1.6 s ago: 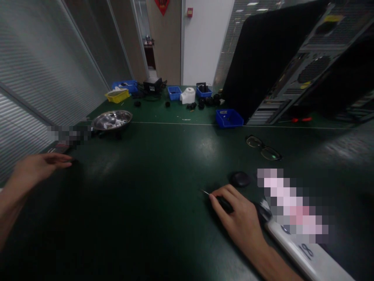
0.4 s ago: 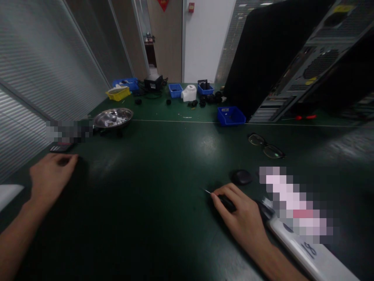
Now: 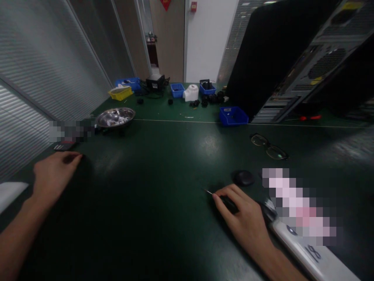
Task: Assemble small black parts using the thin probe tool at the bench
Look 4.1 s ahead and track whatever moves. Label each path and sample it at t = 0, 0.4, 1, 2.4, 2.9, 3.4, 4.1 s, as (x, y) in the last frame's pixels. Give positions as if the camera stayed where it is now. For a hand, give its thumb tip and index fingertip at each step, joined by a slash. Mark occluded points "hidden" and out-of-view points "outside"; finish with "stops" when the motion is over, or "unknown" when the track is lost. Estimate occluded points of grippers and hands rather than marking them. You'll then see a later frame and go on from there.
thin probe tool with black handle: (227, 203) (227, 202) (225, 208) stops
small black part with green tip: (74, 158) (111, 152) (200, 201) (200, 203) (197, 203) (146, 170) (48, 171)
left hand: (80, 157)/(77, 156) (111, 157)/(112, 150) (196, 205)/(206, 201) (201, 211)/(210, 198) (200, 209)/(206, 203) (145, 176)/(149, 164) (54, 171)/(51, 165)
right hand: (216, 196)/(216, 200) (218, 195)/(216, 199) (215, 202)/(215, 206) stops

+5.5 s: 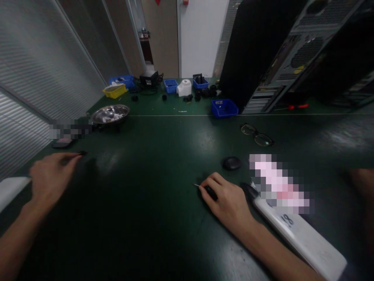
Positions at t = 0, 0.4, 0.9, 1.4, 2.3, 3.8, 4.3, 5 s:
thin probe tool with black handle: (210, 192) (212, 190) (212, 191) (211, 192) (218, 186) (216, 186) stops
small black part with green tip: (78, 155) (188, 183) (189, 183) (191, 186) (189, 181) (65, 159) (60, 161) (69, 157)
left hand: (81, 157)/(79, 156) (192, 188)/(195, 188) (189, 186)/(196, 182) (190, 190)/(199, 181) (187, 184)/(195, 179) (65, 159)/(66, 157) (69, 157)/(64, 158) (69, 160)/(67, 156)
right hand: (203, 187)/(202, 189) (204, 184)/(203, 188) (203, 186)/(204, 190) (202, 186)/(201, 191) (210, 181)/(211, 184) (208, 181)/(210, 184) stops

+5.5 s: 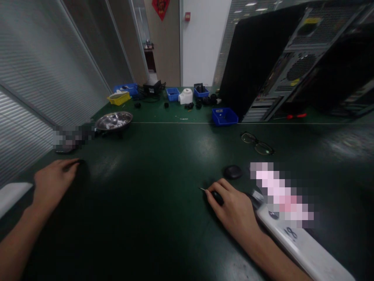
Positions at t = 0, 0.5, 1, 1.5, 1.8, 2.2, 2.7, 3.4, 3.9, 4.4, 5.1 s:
thin probe tool with black handle: (216, 196) (216, 197) (215, 196) (210, 204) (207, 205) (194, 205) (199, 197) (206, 195) stops
small black part with green tip: (74, 163) (76, 164) (76, 165) (182, 198) (181, 196) (179, 198) (182, 193) (177, 185) (93, 146) stops
left hand: (78, 165)/(77, 161) (81, 163)/(77, 163) (73, 168)/(74, 164) (181, 205)/(182, 204) (182, 202)/(187, 196) (176, 200)/(183, 197) (179, 199)/(189, 186) (175, 187)/(182, 183) (101, 145)/(99, 142) (98, 145)/(96, 142) (95, 144)/(94, 142)
right hand: (209, 191)/(209, 195) (209, 191)/(209, 195) (209, 191)/(209, 194) (202, 198)/(200, 203) (198, 200)/(197, 203) (185, 199)/(184, 204) (192, 191)/(191, 194) (198, 188)/(198, 193) stops

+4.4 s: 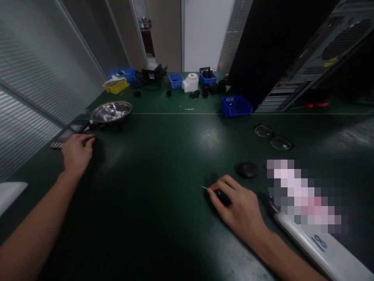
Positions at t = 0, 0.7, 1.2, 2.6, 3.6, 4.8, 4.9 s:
thin probe tool with black handle: (221, 196) (221, 196) (220, 196) (212, 203) (214, 203) (220, 194) (220, 194)
small black part with green tip: (88, 140) (88, 141) (86, 143) (189, 194) (191, 195) (187, 185) (187, 185)
left hand: (95, 139)/(94, 136) (93, 139)/(91, 136) (94, 141)/(89, 140) (188, 198)/(193, 194) (189, 200)/(198, 191) (181, 188)/(192, 181) (182, 189)/(192, 182)
right hand: (212, 190)/(211, 193) (212, 190)/(211, 193) (212, 189)/(211, 193) (204, 199)/(201, 201) (205, 197)/(203, 198) (213, 187)/(214, 191) (212, 187)/(213, 191)

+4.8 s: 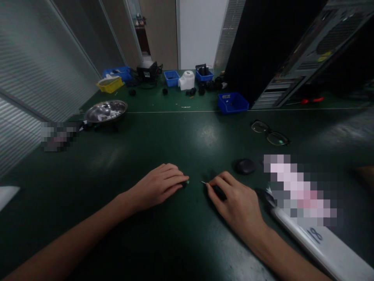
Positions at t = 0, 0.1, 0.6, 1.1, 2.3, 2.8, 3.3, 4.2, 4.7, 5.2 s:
thin probe tool with black handle: (218, 191) (218, 191) (218, 191) (218, 191) (218, 191) (214, 193) (214, 201) (208, 203) (210, 202) (212, 192)
small black part with green tip: (185, 183) (184, 183) (122, 139) (85, 139) (84, 140) (182, 184) (186, 194) (187, 195) (189, 196) (189, 193)
left hand: (178, 187)/(189, 179) (179, 188)/(190, 181) (125, 142)/(126, 137) (93, 139)/(90, 135) (92, 139)/(85, 139) (178, 187)/(178, 189) (185, 200)/(193, 191) (184, 199)/(193, 191) (185, 200)/(195, 191) (186, 199)/(198, 182)
right hand: (210, 185)/(211, 189) (210, 185)/(211, 189) (211, 185)/(211, 189) (211, 184)/(212, 189) (211, 185)/(212, 189) (207, 187)/(207, 191) (204, 197)/(205, 199) (200, 199)/(200, 200) (200, 196)/(200, 198) (205, 188)/(206, 190)

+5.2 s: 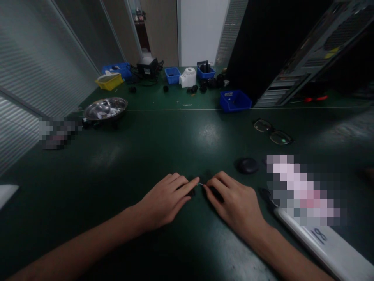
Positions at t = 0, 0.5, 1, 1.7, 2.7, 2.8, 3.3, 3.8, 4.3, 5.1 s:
thin probe tool with black handle: (214, 192) (210, 195) (217, 194) (217, 194) (217, 194) (217, 194) (216, 194) (213, 201) (208, 205) (211, 196)
small black part with green tip: (191, 192) (191, 189) (104, 137) (90, 137) (90, 138) (91, 138) (189, 197) (185, 190) (189, 197) (192, 191)
left hand: (188, 199)/(201, 182) (191, 193)/(198, 187) (110, 137)/(109, 131) (98, 137)/(91, 130) (94, 137)/(95, 133) (96, 136)/(97, 133) (186, 200)/(199, 201) (186, 196)/(193, 189) (188, 200)/(195, 195) (188, 198)/(201, 184)
right hand: (208, 187)/(209, 189) (203, 190)/(204, 192) (209, 188)/(209, 191) (209, 189)/(209, 192) (210, 189)/(210, 192) (210, 188)/(210, 191) (207, 188)/(208, 191) (204, 194)/(204, 197) (199, 199)/(198, 203) (205, 190)/(205, 193)

